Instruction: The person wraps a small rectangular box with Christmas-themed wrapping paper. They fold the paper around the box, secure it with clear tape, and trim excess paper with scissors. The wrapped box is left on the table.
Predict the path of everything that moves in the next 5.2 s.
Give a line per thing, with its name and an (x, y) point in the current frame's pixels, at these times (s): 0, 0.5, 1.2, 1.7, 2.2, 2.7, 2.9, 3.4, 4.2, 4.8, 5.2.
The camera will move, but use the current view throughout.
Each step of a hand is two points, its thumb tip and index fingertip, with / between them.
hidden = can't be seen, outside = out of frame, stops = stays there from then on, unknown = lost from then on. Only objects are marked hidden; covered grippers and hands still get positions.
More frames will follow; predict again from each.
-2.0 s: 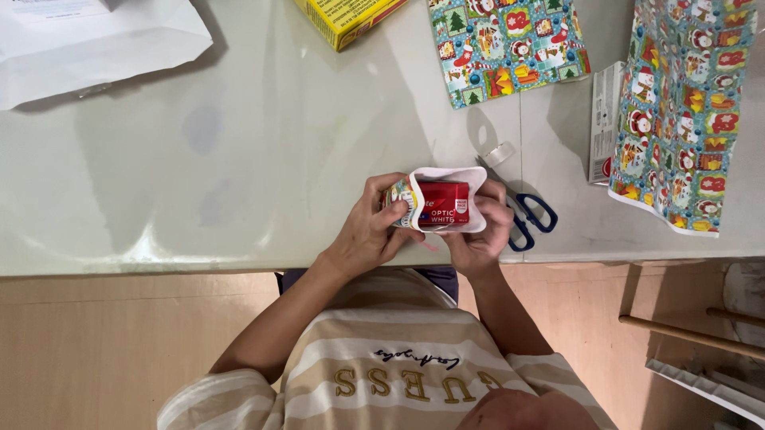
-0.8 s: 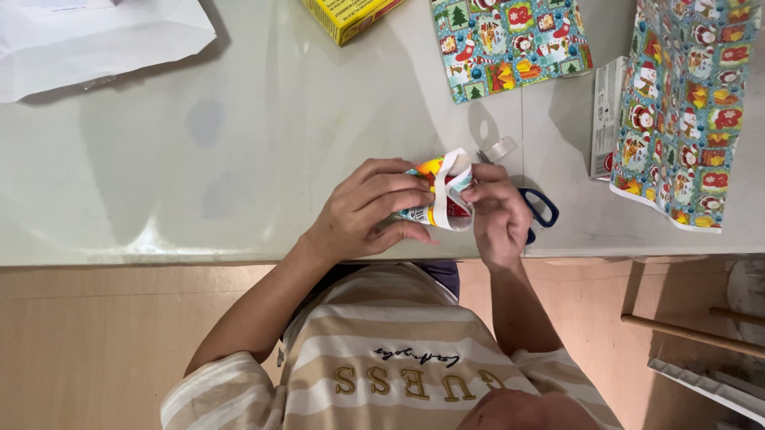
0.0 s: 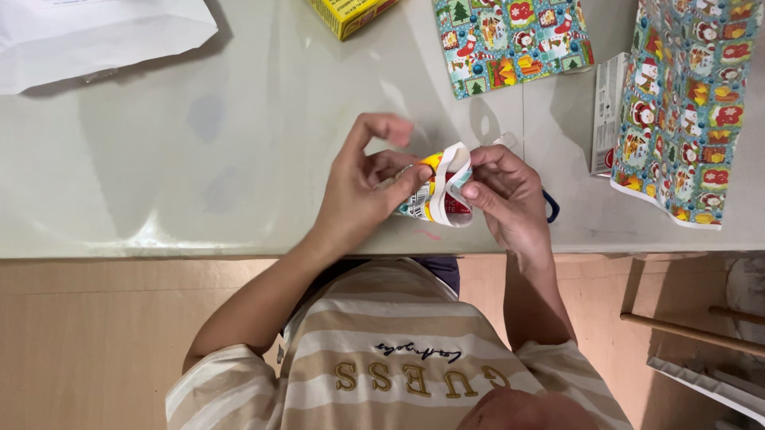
left hand: (419, 175)/(405, 135) (424, 171)/(431, 163) (447, 164)/(453, 152) (438, 190)/(438, 152) (443, 189)/(443, 156) (444, 186)/(445, 157) (443, 185)/(441, 157) (432, 167)/(440, 163) (436, 169)/(419, 147) (427, 225)/(424, 194) (421, 213)/(423, 202)
right hand: (468, 186)/(469, 161) (469, 183)/(473, 166) (464, 191)/(468, 176) (466, 188)/(463, 169) (462, 186)/(469, 178) (465, 173)/(468, 172) (478, 172)/(465, 153) (448, 229)/(442, 207) (448, 207)/(458, 191) (441, 209)/(455, 189) (448, 208)/(457, 196)

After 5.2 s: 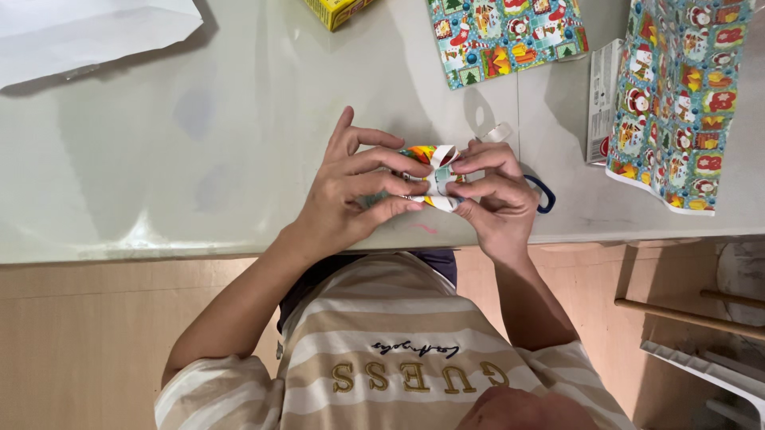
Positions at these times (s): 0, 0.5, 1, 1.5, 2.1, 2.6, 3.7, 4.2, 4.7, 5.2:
left hand: (416, 209)/(418, 197) (410, 205)/(400, 196) (416, 206)/(410, 196) (422, 203)/(410, 192) (420, 207)/(407, 193) (420, 206)/(412, 192) (421, 208)/(427, 183) (423, 210)/(432, 184) (428, 208)/(422, 191) (430, 207)/(417, 188)
right hand: (444, 202)/(453, 190) (447, 201)/(460, 194) (447, 199)/(460, 195) (462, 171)/(482, 160) (451, 167)/(447, 153) (440, 167)/(433, 145) (445, 175)/(427, 154) (441, 173)/(429, 155) (444, 181)/(428, 161) (431, 222)/(433, 186)

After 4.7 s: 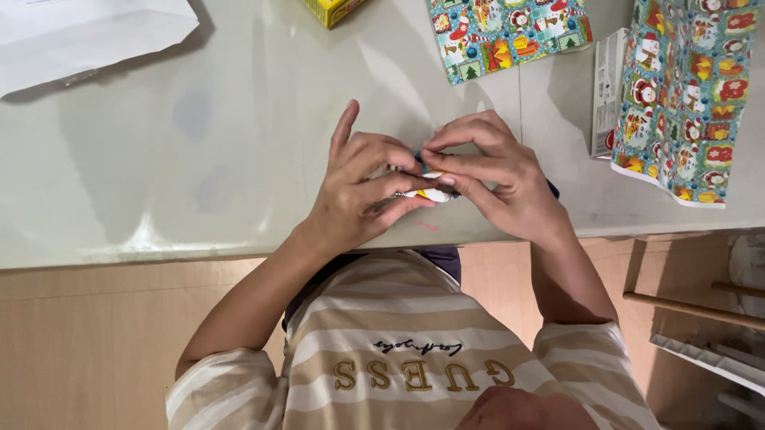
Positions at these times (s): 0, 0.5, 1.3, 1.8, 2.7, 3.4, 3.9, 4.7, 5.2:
toothpaste box in Christmas wrapping paper: (428, 177) (428, 178) (423, 175) (422, 174) (424, 174) (423, 173) (425, 172) (418, 180) (410, 181)
left hand: (429, 206)/(422, 189) (430, 205)/(417, 186) (428, 199)/(422, 177) (429, 187)/(418, 180) (426, 170)/(412, 132) (408, 151)/(411, 126) (413, 159)/(404, 132) (415, 211)/(417, 171) (420, 242)/(426, 187)
right hand: (444, 178)/(427, 159) (432, 220)/(433, 184) (436, 199)/(444, 190) (437, 185)/(445, 186) (441, 174)/(465, 154) (436, 161)/(431, 146) (446, 159)/(431, 141) (504, 187)/(502, 176) (506, 209)/(521, 185)

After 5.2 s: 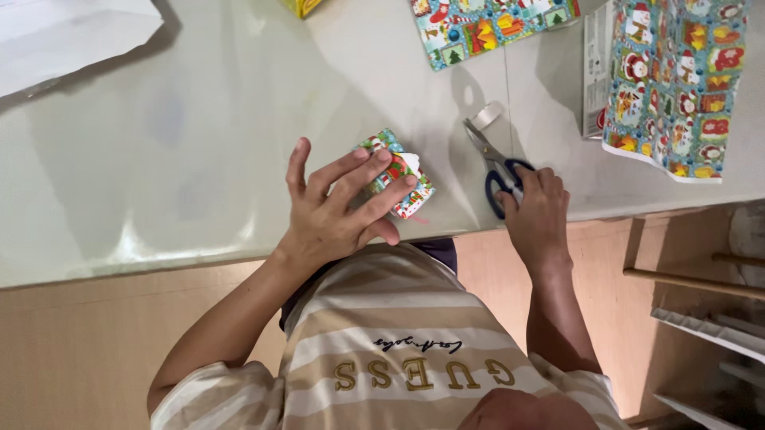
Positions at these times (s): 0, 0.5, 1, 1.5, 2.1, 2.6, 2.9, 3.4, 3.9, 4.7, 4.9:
blue-handled scissors: (501, 168) (474, 183) (453, 198) (445, 213) (455, 201) (472, 201) (466, 207) (458, 208) (470, 208) (475, 157) (470, 167)
roll of clear tape: (486, 116) (459, 126) (416, 135) (430, 139) (430, 139) (430, 139) (430, 139) (430, 139) (434, 135) (459, 110) (454, 120)
right hand: (501, 193)/(515, 168) (485, 204)/(476, 192) (498, 246)/(445, 221) (471, 275)/(437, 211) (463, 281)/(466, 203) (474, 279)/(484, 206) (458, 287)/(475, 215) (472, 264)/(474, 228) (471, 254)/(480, 227) (461, 197)/(491, 155) (454, 208)/(488, 163)

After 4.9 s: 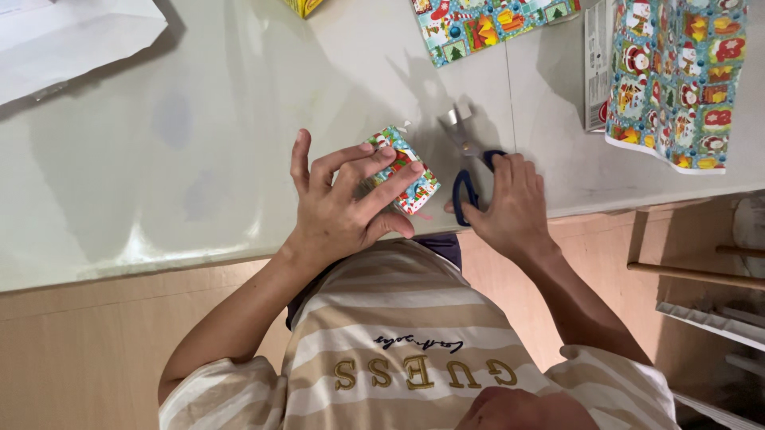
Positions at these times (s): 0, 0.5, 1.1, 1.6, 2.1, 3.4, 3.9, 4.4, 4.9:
toothpaste box in Christmas wrapping paper: (400, 171) (404, 174) (400, 172) (409, 170) (408, 170) (413, 176) (420, 175) (420, 175) (415, 162)
blue-handled scissors: (473, 162) (468, 167) (455, 197) stops
roll of clear tape: (455, 115) (421, 132) (421, 132) (421, 132) (421, 132) (421, 132) hidden hidden hidden
left hand: (422, 231)/(418, 165) (421, 232)/(417, 168) (405, 201)/(397, 127) (407, 202)/(384, 178) (404, 210)/(402, 136) (399, 212)/(418, 141) (402, 217)/(431, 170) (404, 238)/(405, 180) (384, 199)/(370, 164)
right hand: (458, 206)/(492, 159) (462, 203)/(488, 158) (431, 207)/(462, 148) (425, 191)/(442, 176) (418, 232)/(435, 142) (513, 223)/(458, 153) (457, 222)/(453, 178) (464, 188)/(460, 167) (495, 166)/(460, 174)

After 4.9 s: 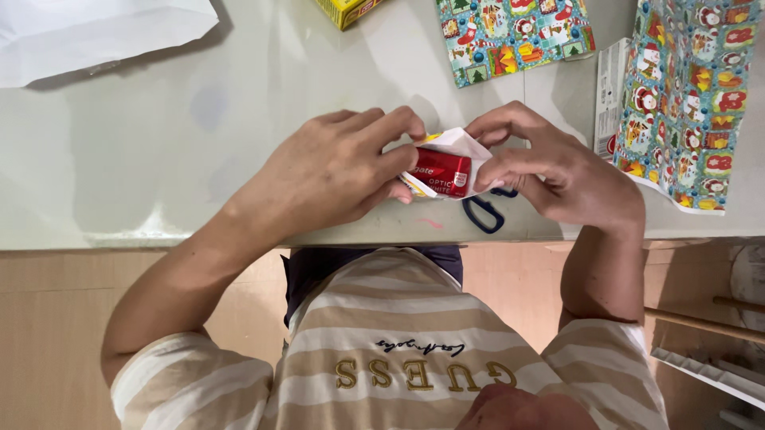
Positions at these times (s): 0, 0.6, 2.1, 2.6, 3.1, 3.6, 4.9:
toothpaste box in Christmas wrapping paper: (440, 168) (441, 165) (433, 139) (441, 164) (401, 146) (388, 146) (319, 146)
blue-handled scissors: (480, 198) (480, 198) (480, 198) (480, 198) (480, 198) (480, 198) (463, 187)
left hand: (411, 197)/(402, 164) (414, 221)/(424, 113) (424, 201)/(390, 156) (421, 191)/(403, 157) (394, 166)/(408, 155) (408, 172)/(430, 165) (331, 156)/(351, 125)
right hand: (509, 182)/(479, 183) (468, 223)/(510, 122) (484, 185)/(496, 151) (435, 225)/(489, 169) (442, 186)/(464, 188) (456, 182)/(462, 177) (464, 210)/(476, 172)

